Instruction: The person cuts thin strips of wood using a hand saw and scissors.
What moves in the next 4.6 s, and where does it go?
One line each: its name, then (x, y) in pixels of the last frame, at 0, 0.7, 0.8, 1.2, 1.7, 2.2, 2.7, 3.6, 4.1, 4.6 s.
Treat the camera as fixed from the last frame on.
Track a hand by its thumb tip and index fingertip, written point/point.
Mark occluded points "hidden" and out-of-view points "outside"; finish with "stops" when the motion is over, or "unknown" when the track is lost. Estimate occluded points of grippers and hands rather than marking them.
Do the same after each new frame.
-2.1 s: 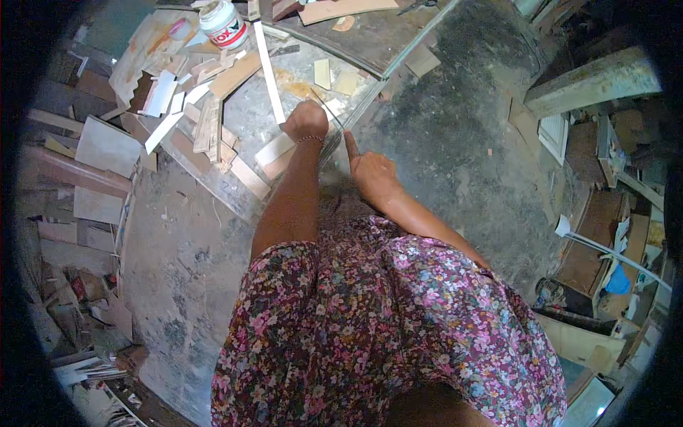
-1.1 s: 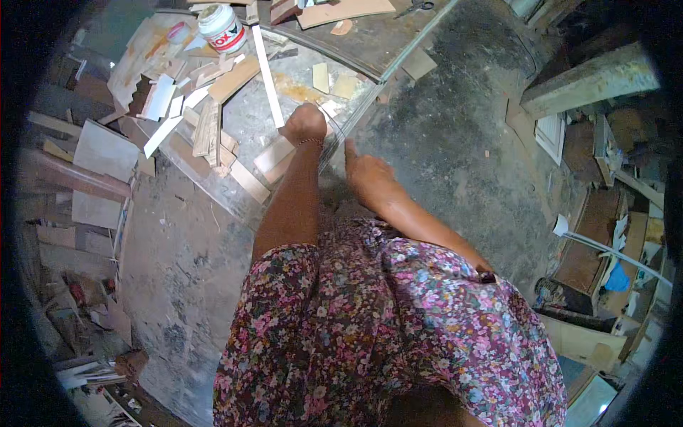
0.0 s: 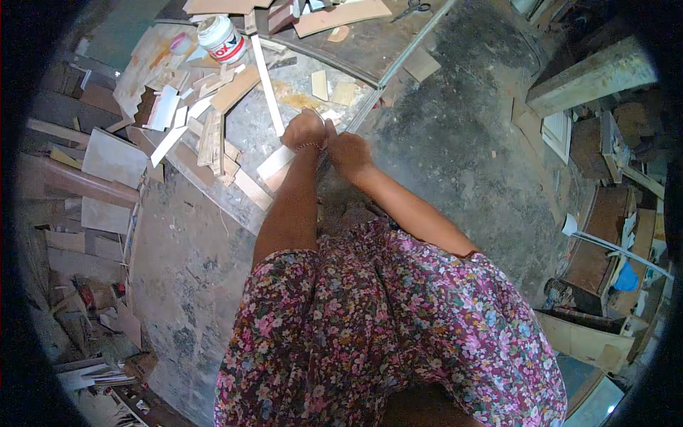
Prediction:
thin hand saw blade: (319, 115) (330, 119) (322, 120) (321, 123) (327, 127) (326, 119) (325, 123) (328, 126) (326, 119) (330, 128)
right hand: (335, 143)/(332, 124) (342, 143)/(342, 128) (337, 143)/(336, 128) (336, 144)/(336, 129) (340, 148)/(339, 134) (334, 143)/(342, 133) (325, 141)/(338, 140) (340, 146)/(345, 138) (333, 139)/(342, 130) (340, 153)/(341, 137)

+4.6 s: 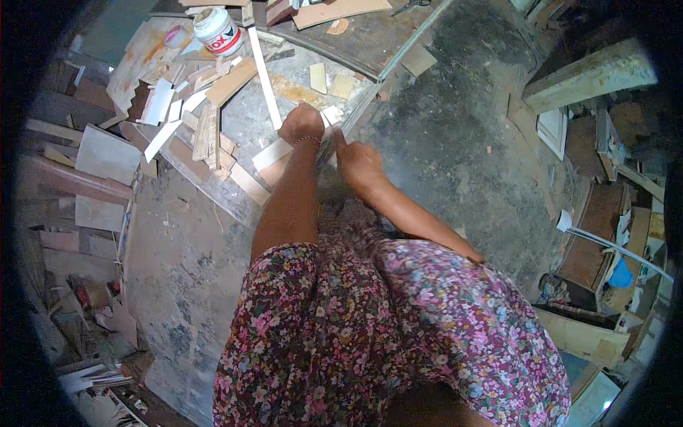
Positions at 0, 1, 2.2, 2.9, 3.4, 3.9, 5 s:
thin hand saw blade: (328, 121) (321, 112) (322, 111) (322, 107) (321, 107) (323, 111) (327, 119)
left hand: (305, 105)/(306, 118) (307, 105)/(306, 118) (323, 130)/(312, 116) (319, 123)/(311, 115) (318, 115)/(310, 114) (307, 103)/(300, 112) (304, 110)/(303, 121)

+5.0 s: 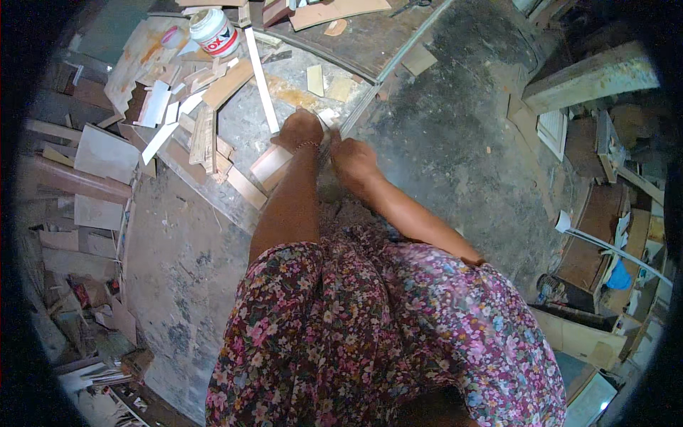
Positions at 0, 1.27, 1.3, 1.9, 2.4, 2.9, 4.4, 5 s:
right hand: (334, 138)/(342, 145) (335, 145)/(341, 149) (334, 137)/(339, 145) (336, 145)/(344, 143) (346, 158)/(345, 133) (333, 138)/(339, 131) (335, 145)/(344, 139) (334, 138)/(340, 147)

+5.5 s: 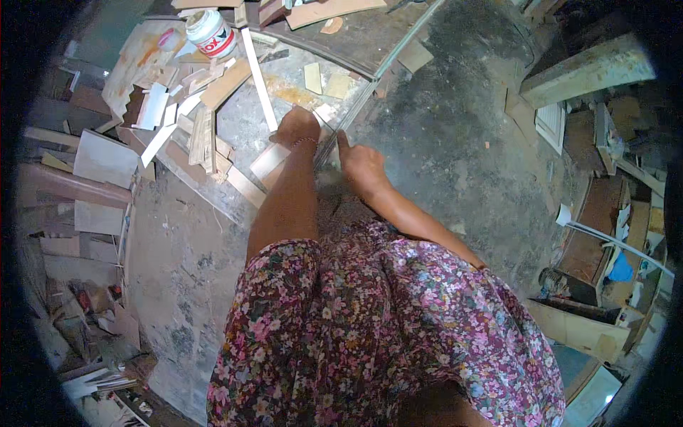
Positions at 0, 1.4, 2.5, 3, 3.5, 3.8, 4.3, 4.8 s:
right hand: (341, 150)/(342, 135) (329, 137)/(335, 127) (336, 137)/(339, 129) (336, 140)/(336, 123) (334, 138)/(342, 149) (327, 134)/(335, 136) (340, 148)/(342, 134) (341, 152)/(341, 134)

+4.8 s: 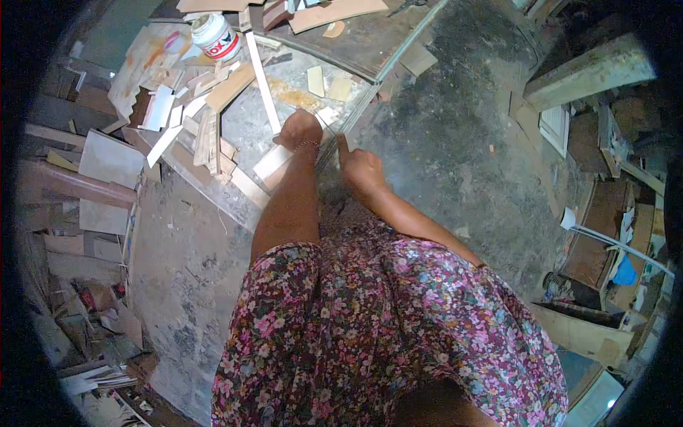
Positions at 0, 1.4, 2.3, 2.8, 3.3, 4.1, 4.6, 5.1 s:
thin hand saw blade: (329, 127) (320, 125) (317, 117) (315, 113) (312, 112) (305, 112) (310, 118) (303, 105)
short, wide white wood strip: (273, 158) (263, 159) (267, 158) (265, 152) (262, 155) stops
left hand: (298, 117)/(296, 125) (309, 133)/(301, 123) (315, 130)/(314, 125) (311, 126)/(307, 121) (316, 130)/(307, 122) (309, 126)/(302, 121) stops
right hand: (337, 156)/(337, 139) (334, 152)/(337, 147) (346, 163)/(342, 135) (339, 153)/(338, 130) (341, 153)/(341, 140) (341, 160)/(332, 133) (340, 158)/(334, 134) (332, 149)/(329, 125)

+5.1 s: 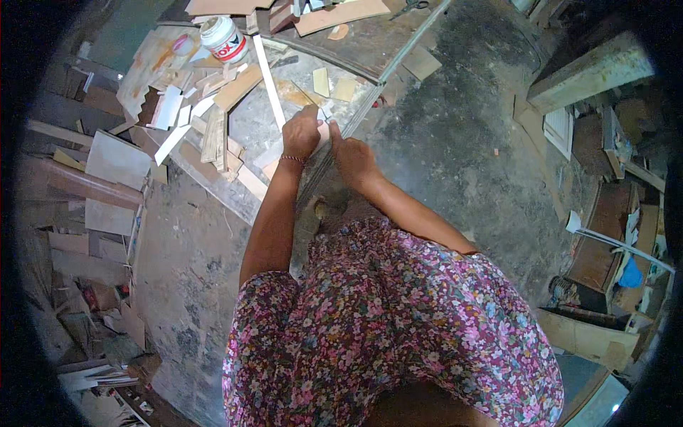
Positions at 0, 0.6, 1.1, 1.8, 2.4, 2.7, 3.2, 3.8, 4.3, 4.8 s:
right hand: (341, 145)/(339, 123) (354, 150)/(346, 129) (352, 157)/(345, 132) (346, 145)/(340, 125) (353, 155)/(357, 153) (347, 144)/(350, 146) stops

